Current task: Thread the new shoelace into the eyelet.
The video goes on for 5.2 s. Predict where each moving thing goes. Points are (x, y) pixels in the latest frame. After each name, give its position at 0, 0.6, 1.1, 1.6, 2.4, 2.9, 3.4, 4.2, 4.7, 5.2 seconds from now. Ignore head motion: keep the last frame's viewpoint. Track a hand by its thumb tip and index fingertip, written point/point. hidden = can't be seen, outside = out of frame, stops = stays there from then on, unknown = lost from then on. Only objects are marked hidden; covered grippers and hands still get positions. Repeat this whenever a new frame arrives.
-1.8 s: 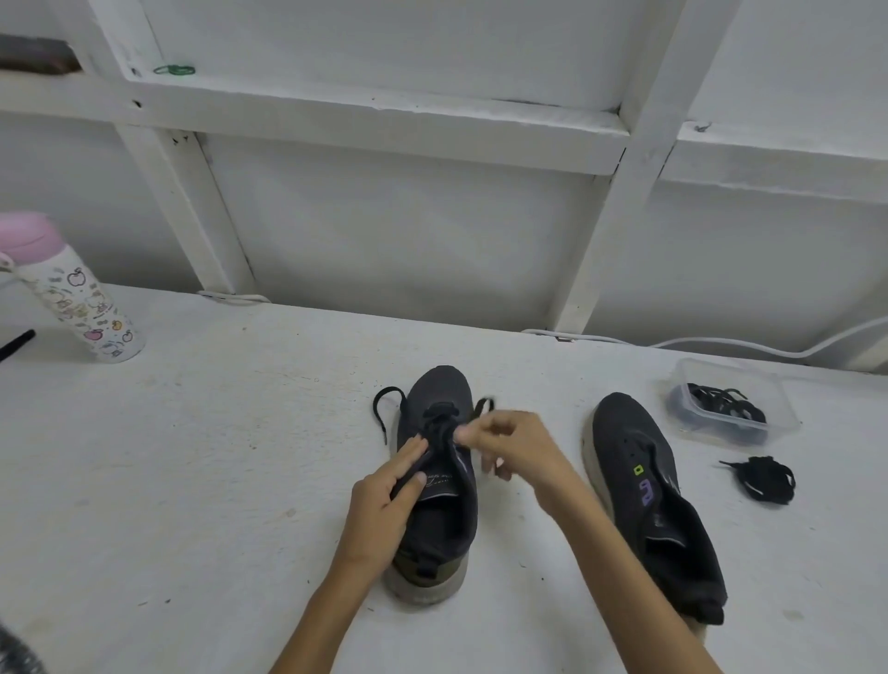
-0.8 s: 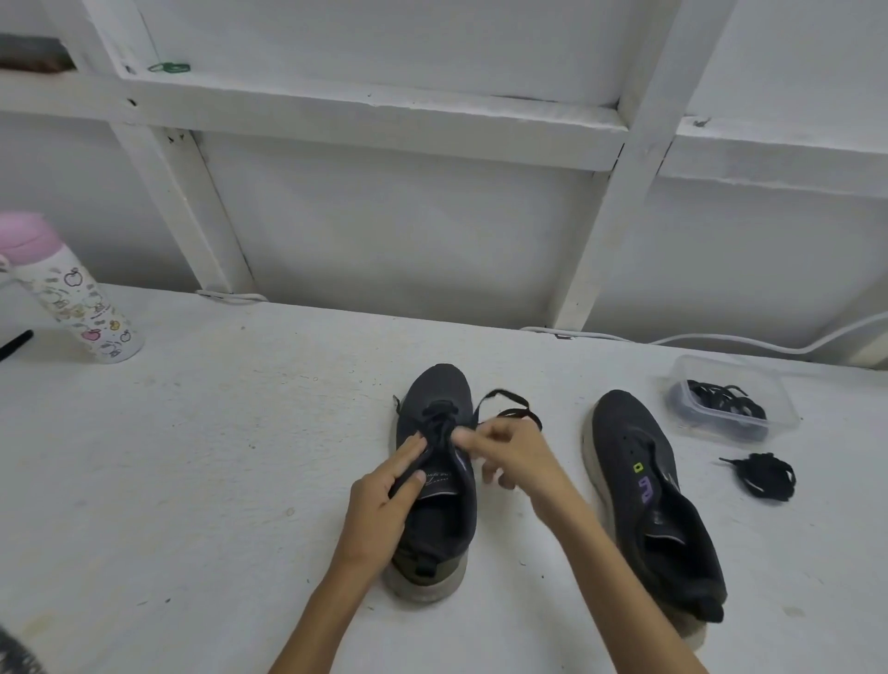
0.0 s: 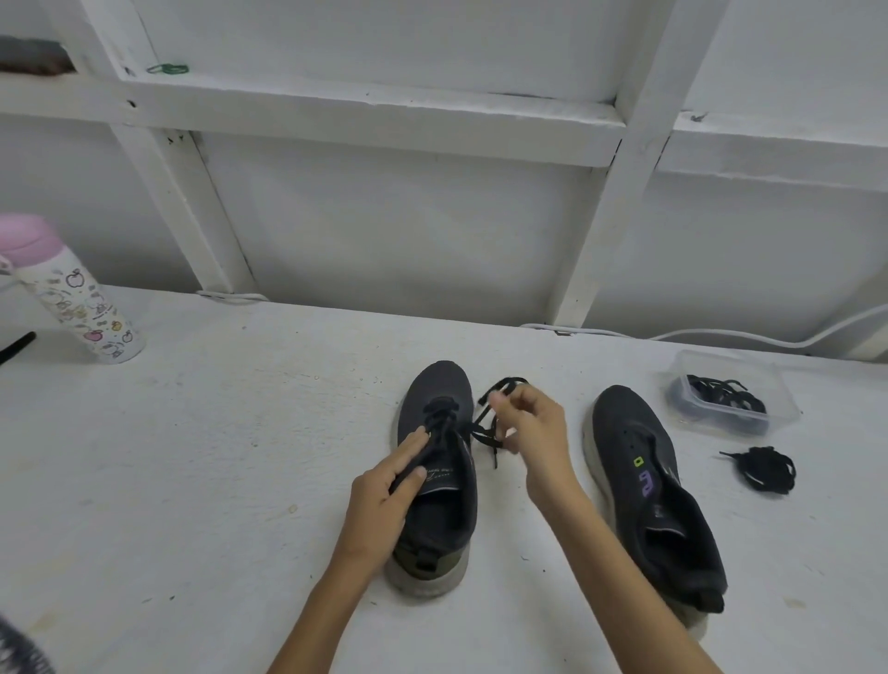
loose black shoelace: (494, 414) (506, 411) (506, 412) (504, 413) (497, 412) (498, 412) (498, 413) (488, 415) (480, 416) (472, 417)
left hand: (422, 469)/(425, 428) (424, 468)/(427, 428) (454, 442)/(458, 437) (448, 437)/(449, 431) (438, 440)/(433, 444) (430, 422)/(422, 434) (418, 406)/(418, 421) (438, 432)/(440, 436) (430, 426)/(430, 426) (430, 430)/(428, 434)
right hand: (489, 396)/(504, 416) (462, 428)/(474, 449) (467, 427)/(478, 451) (504, 410)/(489, 437) (448, 446)/(462, 414) (446, 448)/(458, 413) (446, 451)/(451, 413) (447, 458)/(452, 423) (442, 454)/(439, 425) (446, 456)/(438, 428)

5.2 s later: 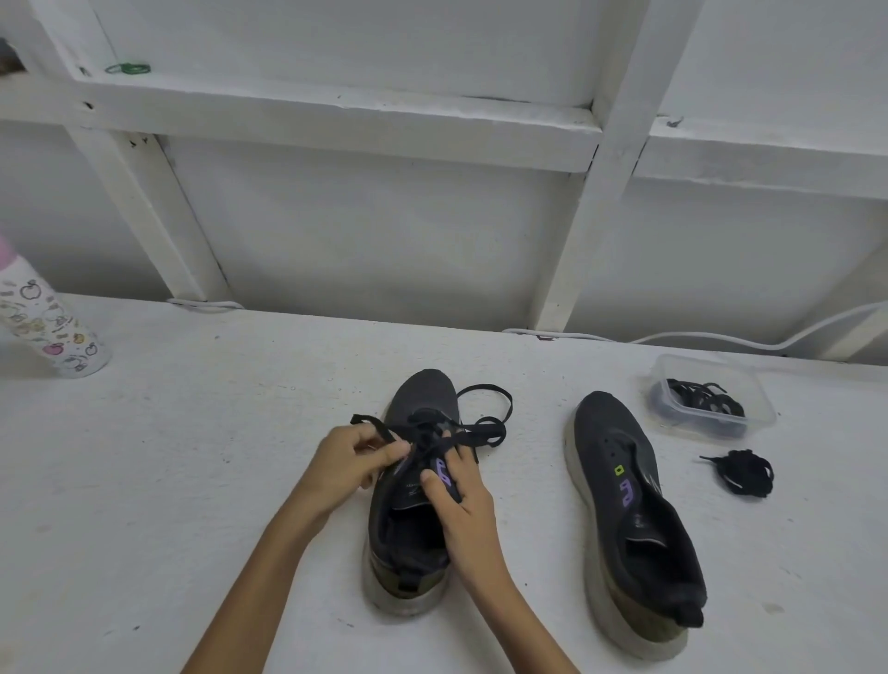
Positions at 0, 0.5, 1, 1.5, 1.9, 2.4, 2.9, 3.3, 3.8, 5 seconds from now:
loose black shoelace: (451, 428) (443, 428) (426, 428) (412, 427) (399, 423) (405, 426) (411, 416) (415, 414) (422, 411) (452, 407)
left hand: (408, 443)/(407, 447) (404, 439)/(400, 450) (410, 445)/(409, 451) (408, 437)/(404, 444) (322, 374)/(329, 389) (389, 443)/(393, 437) (423, 468)/(411, 418) (421, 468)/(403, 422) (415, 470)/(396, 428) (414, 471)/(397, 428)
right hand: (424, 471)/(417, 441) (424, 472)/(417, 446) (423, 472)/(418, 450) (421, 471)/(423, 429) (424, 471)/(422, 434) (439, 450)/(428, 465) (438, 413)/(446, 421) (432, 439)/(439, 446) (438, 416)/(450, 432) (433, 439)/(450, 451)

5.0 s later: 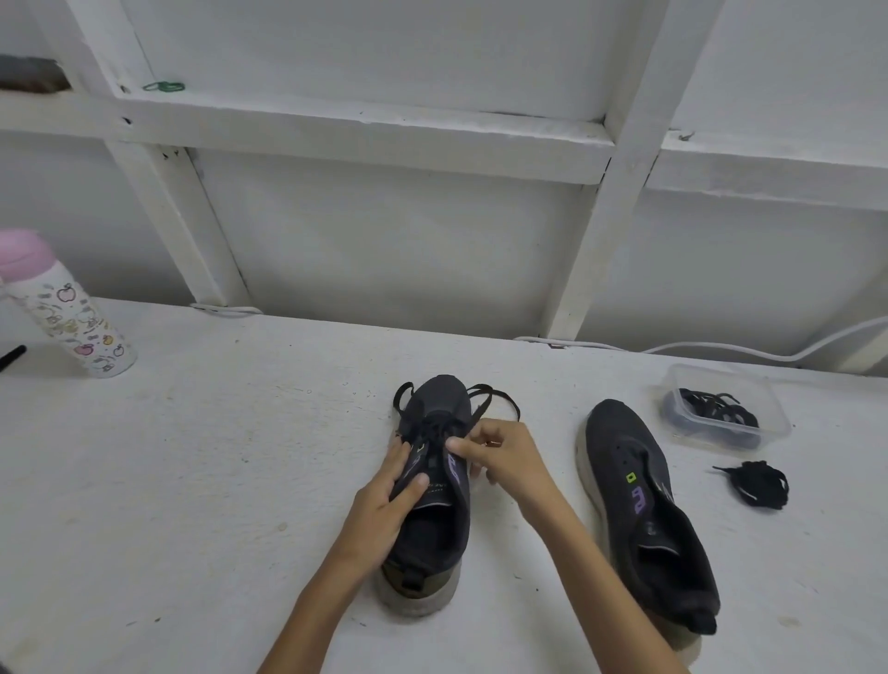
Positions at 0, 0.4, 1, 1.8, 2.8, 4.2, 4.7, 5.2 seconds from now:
loose black shoelace: (465, 411) (479, 413) (481, 410) (493, 411) (509, 418) (497, 415) stops
left hand: (427, 474)/(411, 431) (425, 475)/(411, 432) (425, 475)/(411, 432) (426, 476)/(408, 434) (422, 417)/(414, 421) (400, 395)/(396, 403) (414, 421)/(406, 429) (431, 423)/(416, 445)
right hand: (446, 442)/(463, 455) (474, 402)/(486, 421) (447, 433)/(464, 444) (505, 384)/(510, 399) (433, 456)/(460, 416) (439, 475)/(464, 421) stops

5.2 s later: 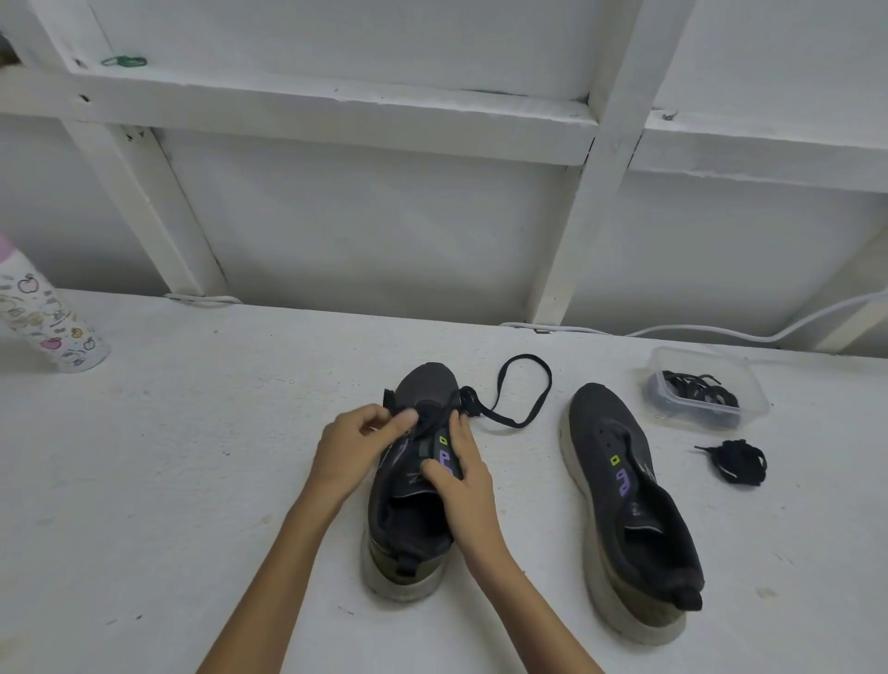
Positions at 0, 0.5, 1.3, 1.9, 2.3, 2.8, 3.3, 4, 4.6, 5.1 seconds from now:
loose black shoelace: (480, 402) (469, 398) (465, 408) (443, 409) (440, 408) (432, 410) (430, 412) (427, 401) (430, 397) (436, 391)
left hand: (416, 411)/(401, 433) (389, 373)/(378, 404) (399, 407)/(395, 407) (407, 416)/(394, 430) (349, 360)/(352, 372) (416, 430)/(410, 432) (378, 417)/(381, 434) (434, 460)/(403, 409) stops
right hand: (422, 464)/(448, 407) (420, 460)/(450, 407) (423, 465)/(422, 440) (423, 464)/(444, 411) (421, 462)/(444, 412) (418, 462)/(438, 412) (418, 461)/(439, 413) (439, 419)/(443, 424) (442, 415)/(445, 411) (448, 390)/(448, 397)

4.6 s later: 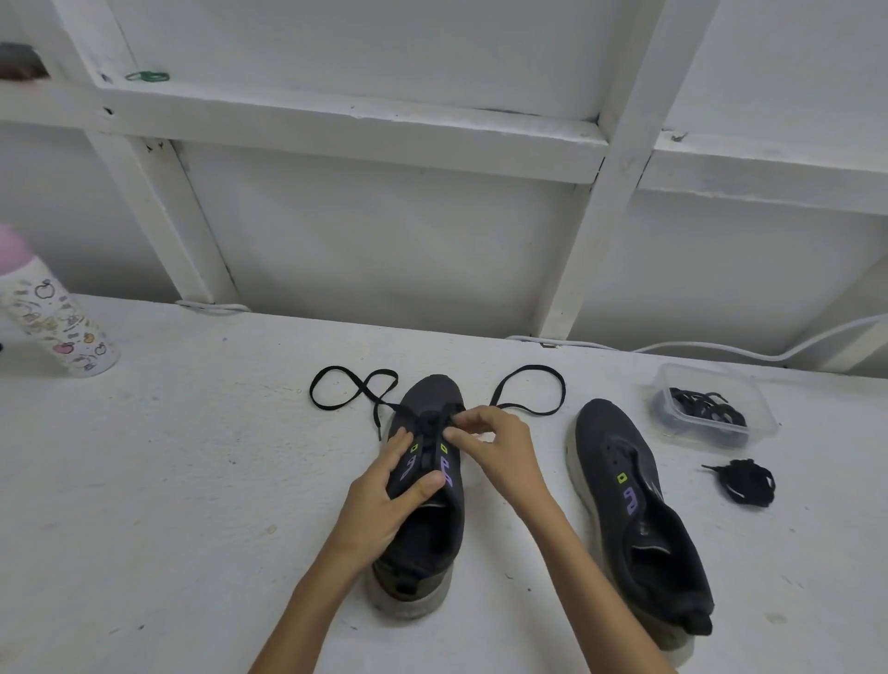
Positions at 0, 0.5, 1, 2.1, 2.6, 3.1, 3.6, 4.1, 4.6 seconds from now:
loose black shoelace: (437, 410) (443, 404) (457, 399) (478, 393) (487, 393) (496, 395) (510, 393) (492, 395) (502, 390)
right hand: (448, 428)/(452, 424) (455, 403)/(455, 410) (464, 395)/(462, 402) (490, 358)/(495, 366) (463, 401)/(473, 412) (446, 429)/(452, 434) (445, 424)/(454, 432) (487, 369)/(503, 380) (507, 355)/(508, 360)

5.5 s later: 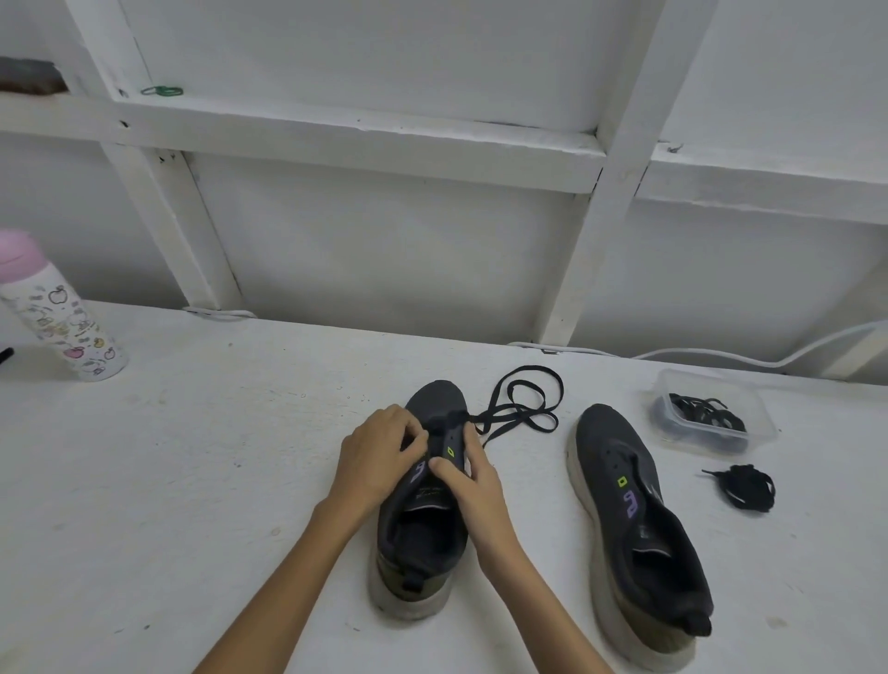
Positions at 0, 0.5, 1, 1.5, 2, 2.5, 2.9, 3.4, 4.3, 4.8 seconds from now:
loose black shoelace: (519, 404) (518, 405) (516, 404) (512, 406) (502, 409) (501, 409) (500, 412) (482, 417) (477, 422) (435, 422)
left hand: (423, 426)/(416, 434) (411, 411)/(406, 429) (426, 427)/(412, 434) (406, 397)/(403, 407) (391, 386)/(389, 395) (393, 393)/(391, 401) (428, 431)/(416, 440) (382, 388)/(383, 399) (400, 413)/(399, 414) (419, 419)/(408, 418)
right hand: (425, 461)/(457, 417) (426, 462)/(459, 420) (427, 462)/(460, 420) (425, 464)/(456, 421) (427, 464)/(455, 421) (427, 464)/(455, 423) (428, 465)/(448, 424) (429, 466)/(454, 424) (430, 468)/(441, 429) (429, 468)/(441, 426)

